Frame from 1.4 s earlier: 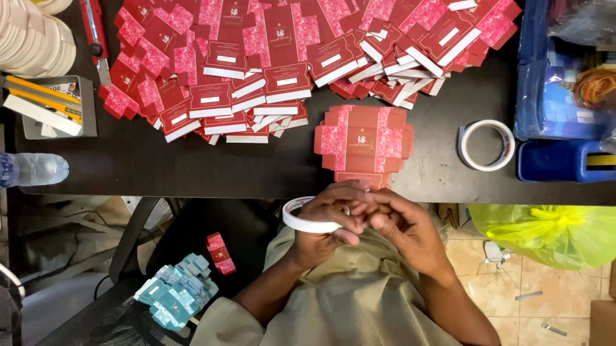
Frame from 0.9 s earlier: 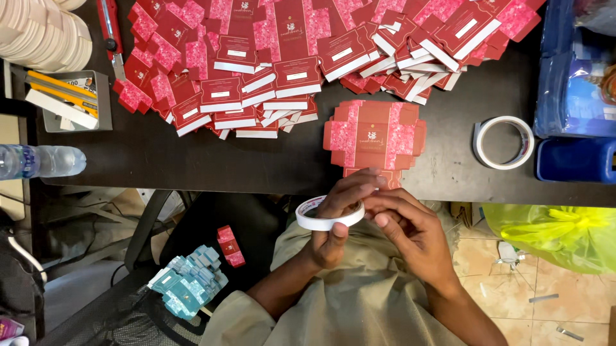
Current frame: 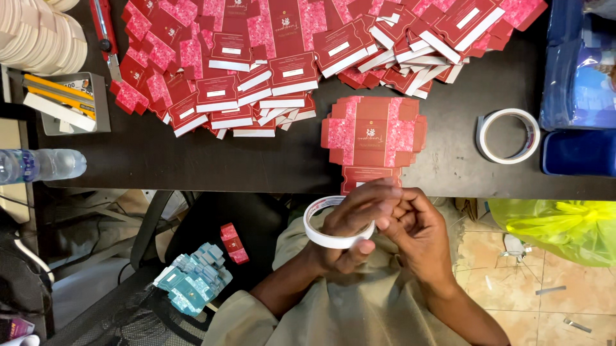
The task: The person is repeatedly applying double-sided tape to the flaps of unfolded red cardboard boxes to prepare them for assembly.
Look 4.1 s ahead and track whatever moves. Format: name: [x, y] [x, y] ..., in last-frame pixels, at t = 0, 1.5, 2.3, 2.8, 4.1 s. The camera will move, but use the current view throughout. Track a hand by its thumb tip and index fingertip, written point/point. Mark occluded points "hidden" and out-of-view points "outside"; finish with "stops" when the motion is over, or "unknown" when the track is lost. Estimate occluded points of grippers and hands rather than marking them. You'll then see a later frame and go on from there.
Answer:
white double-sided tape roll: [338, 222] [332, 218] [328, 225] [326, 232] [311, 222]
left hand: [362, 248]/[387, 204] [372, 199]/[368, 196] [377, 206]/[374, 200] [369, 216]/[370, 214] [346, 206]/[350, 205]
right hand: [380, 219]/[387, 202] [396, 201]/[394, 191] [401, 192]/[387, 185] [402, 191]/[386, 187] [390, 202]/[401, 178]

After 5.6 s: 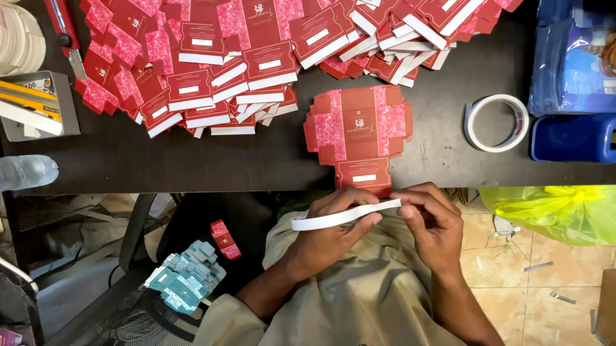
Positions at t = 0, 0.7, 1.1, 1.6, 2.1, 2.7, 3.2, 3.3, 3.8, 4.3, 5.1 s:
white double-sided tape roll: [325, 218] [324, 223] [325, 223] [326, 223] [293, 210] [289, 216] [290, 217] [292, 215] [284, 217] [282, 227] [194, 196]
flat red cardboard box: [360, 133] [360, 133] [360, 133] [360, 133] [359, 134] [358, 135] [354, 135] [355, 135] [356, 139] [353, 142] [148, 50]
left hand: [377, 213]/[375, 201] [373, 198]/[372, 193] [371, 196]/[367, 189] [370, 192]/[366, 193] [345, 194]/[352, 185] [328, 189]/[344, 183] [326, 187]/[338, 184] [323, 190]/[338, 185] [317, 200]/[327, 183] [326, 204]/[334, 202] [197, 169]/[178, 135]
right hand: [407, 204]/[397, 192] [407, 191]/[411, 174] [388, 196]/[393, 177] [392, 195]/[394, 179] [391, 186]/[394, 179] [390, 185]/[395, 176] [336, 186]/[345, 165] [341, 185]/[346, 166] [350, 206]/[358, 166] [363, 204]/[361, 182] [368, 225]/[359, 212]

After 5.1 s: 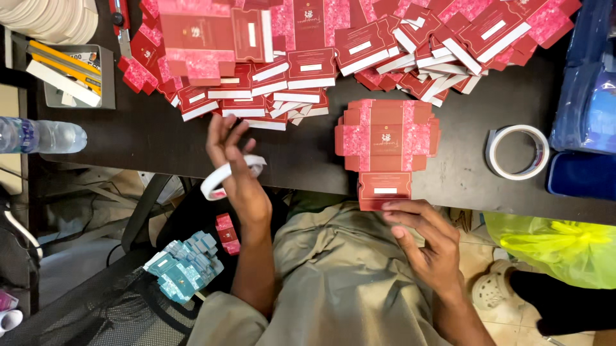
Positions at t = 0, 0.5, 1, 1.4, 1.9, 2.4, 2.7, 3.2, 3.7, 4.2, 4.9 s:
white double-sided tape roll: [232, 177] [330, 235] [328, 228] [344, 229] [346, 230] [345, 228] [340, 222] [321, 210] [320, 211] [318, 205] [310, 207]
left hand: [242, 151]/[224, 118] [368, 222]/[375, 202] [378, 205]/[377, 196] [388, 204]/[386, 204] [388, 204]/[387, 206] [387, 206]/[385, 206] [391, 215]/[385, 203] [361, 200]/[372, 191] [361, 199]/[371, 192] [349, 198]/[366, 189] [350, 198]/[362, 175]
right hand: [394, 228]/[385, 216] [389, 232]/[388, 224] [403, 217]/[419, 186] [406, 208]/[416, 187] [407, 210]/[415, 189] [419, 204]/[413, 189] [409, 200]/[415, 189] [409, 200]/[416, 191] [396, 196]/[409, 184] [364, 196]/[366, 178] [397, 173]/[394, 186]

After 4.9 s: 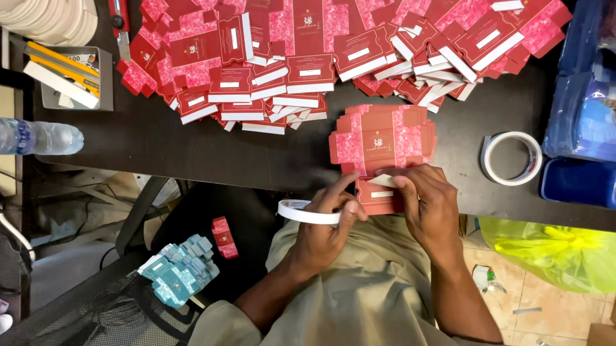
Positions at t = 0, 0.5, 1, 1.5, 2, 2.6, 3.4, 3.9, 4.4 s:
white double-sided tape roll: [309, 211] [237, 167] [336, 231] [350, 228] [339, 227] [340, 230] [340, 231] [319, 223] [318, 223]
flat red cardboard box: [378, 149] [300, 75] [271, 34] stops
left hand: [349, 202]/[361, 180] [289, 151]/[276, 106] [374, 222]/[382, 193] [410, 227]/[410, 196] [387, 206]/[387, 201] [384, 207]/[385, 207] [384, 210]/[385, 207] [356, 202]/[372, 196] [353, 202]/[371, 194]
right hand: [395, 179]/[392, 190] [452, 220]/[429, 209] [389, 230]/[391, 223] [423, 221]/[428, 207] [445, 208]/[452, 191] [409, 215]/[413, 202] [410, 199]/[414, 199] stops

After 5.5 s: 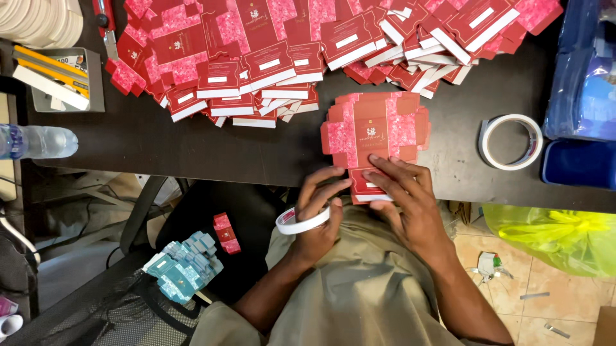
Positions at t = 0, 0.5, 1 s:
flat red cardboard box: [372, 141] [369, 130] [285, 33]
left hand: [336, 199]/[352, 182] [349, 203]/[359, 186] [333, 204]/[320, 131]
right hand: [360, 208]/[361, 172] [396, 225]/[384, 189] [393, 215]/[380, 198]

